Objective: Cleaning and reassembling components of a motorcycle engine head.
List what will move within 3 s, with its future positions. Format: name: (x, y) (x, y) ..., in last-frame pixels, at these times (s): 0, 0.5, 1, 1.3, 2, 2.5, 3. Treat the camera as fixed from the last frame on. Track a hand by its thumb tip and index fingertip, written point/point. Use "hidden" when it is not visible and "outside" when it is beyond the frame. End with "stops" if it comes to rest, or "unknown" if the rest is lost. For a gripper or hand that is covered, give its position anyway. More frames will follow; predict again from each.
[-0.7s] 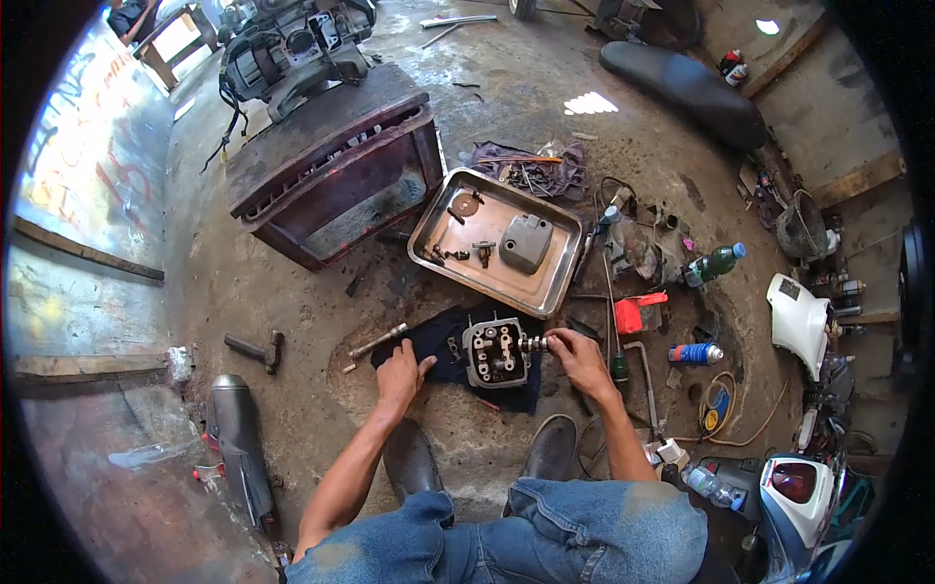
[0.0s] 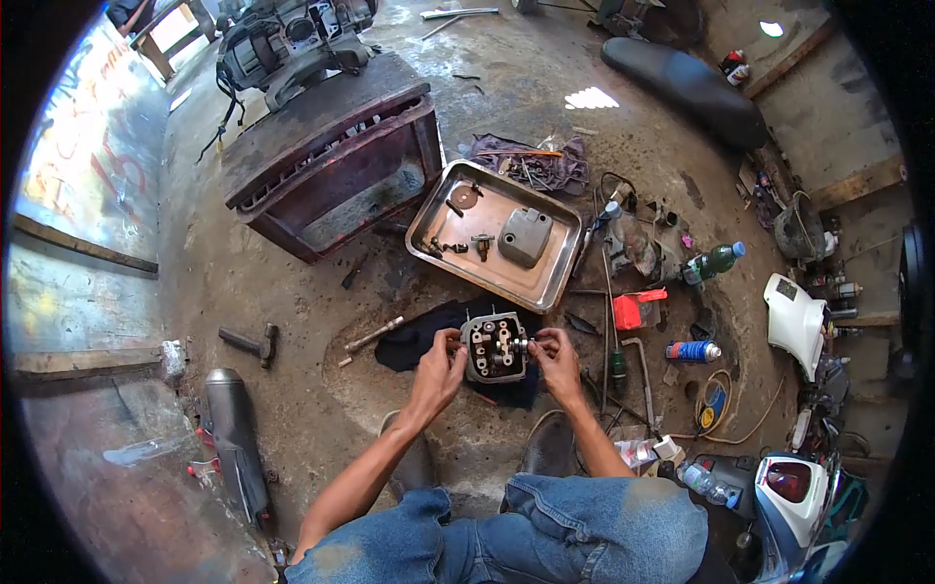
steel camshaft: (523, 343) (507, 344) (501, 345) (498, 345) (491, 348) stops
left hand: (465, 350)/(456, 332) (473, 348)/(461, 333) (487, 355)/(465, 334) stops

